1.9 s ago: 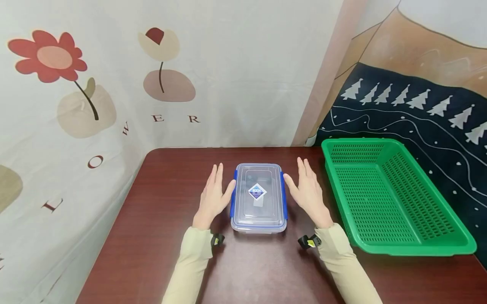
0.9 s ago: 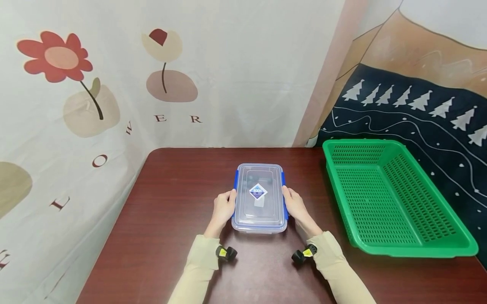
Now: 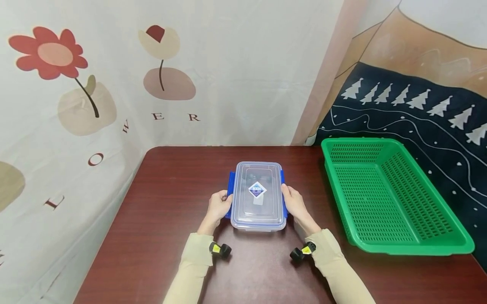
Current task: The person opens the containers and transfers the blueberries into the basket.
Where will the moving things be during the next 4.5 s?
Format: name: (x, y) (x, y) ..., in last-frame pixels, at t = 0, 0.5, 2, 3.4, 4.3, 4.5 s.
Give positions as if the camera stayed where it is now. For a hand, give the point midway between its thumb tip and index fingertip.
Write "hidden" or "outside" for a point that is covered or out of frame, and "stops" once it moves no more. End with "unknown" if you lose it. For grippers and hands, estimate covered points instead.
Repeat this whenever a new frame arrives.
clear plastic lid with diamond label: (259, 195) (259, 195) (260, 192) (190, 200) (188, 212) (187, 211)
left hand: (227, 196) (226, 198) (231, 191) (159, 200) (158, 210) (158, 210)
right hand: (275, 188) (279, 192) (277, 190) (208, 198) (200, 221) (200, 218)

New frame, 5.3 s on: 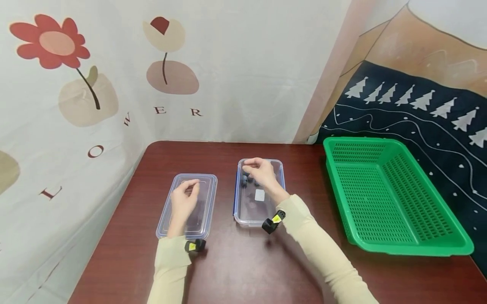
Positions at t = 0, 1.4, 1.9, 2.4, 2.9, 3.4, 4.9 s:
blueberry: (257, 183) (257, 183) (257, 182) (256, 179) (258, 170) (278, 156) (354, 159)
left hand: (191, 183) (231, 185) stops
right hand: (236, 166) (248, 177) (249, 180) (247, 178) (252, 166) (273, 151) (348, 155)

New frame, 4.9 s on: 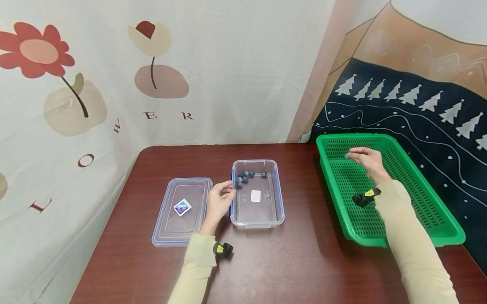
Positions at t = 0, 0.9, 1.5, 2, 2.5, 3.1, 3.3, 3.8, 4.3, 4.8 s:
blueberry: (347, 156) (334, 168) stops
right hand: (341, 152) (342, 149) (320, 135) (286, 141) (257, 154) (238, 175) (236, 178) (234, 180) (234, 183) (233, 189)

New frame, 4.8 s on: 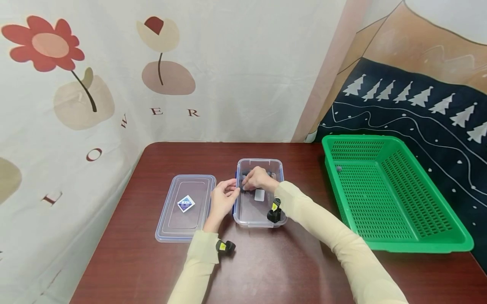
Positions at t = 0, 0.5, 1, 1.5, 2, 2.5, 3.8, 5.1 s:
blueberry: (243, 187) (243, 188) (244, 184) (252, 170) (268, 155) (302, 144) (367, 163) (342, 163)
right hand: (237, 188) (236, 189) (238, 186) (245, 170) (263, 155) (297, 143) (364, 163) (324, 146)

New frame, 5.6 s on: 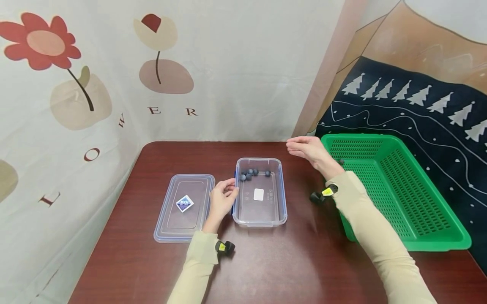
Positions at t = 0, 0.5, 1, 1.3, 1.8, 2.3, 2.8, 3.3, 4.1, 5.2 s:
blueberry: (249, 177) (249, 177) (249, 177) (249, 177) (249, 177) (250, 179) (250, 180) (251, 173) (277, 157) (348, 153)
right hand: (282, 143) (251, 157) (242, 166) (242, 170) (243, 175) (242, 181) (242, 181) (245, 174) (273, 155) (343, 151)

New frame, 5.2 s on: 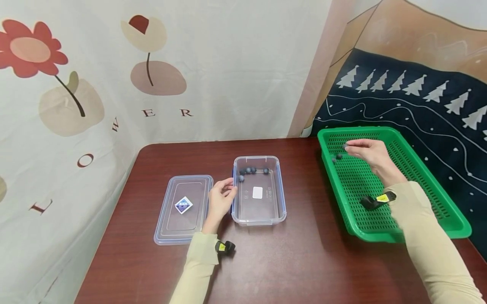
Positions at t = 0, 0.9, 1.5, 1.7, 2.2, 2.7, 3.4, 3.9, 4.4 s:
blueberry: (345, 147) (352, 164) hidden hidden hidden hidden hidden hidden hidden
right hand: (339, 146) (345, 162) (339, 146) (336, 139) (305, 137) (272, 142) (241, 158) (233, 170) (235, 176)

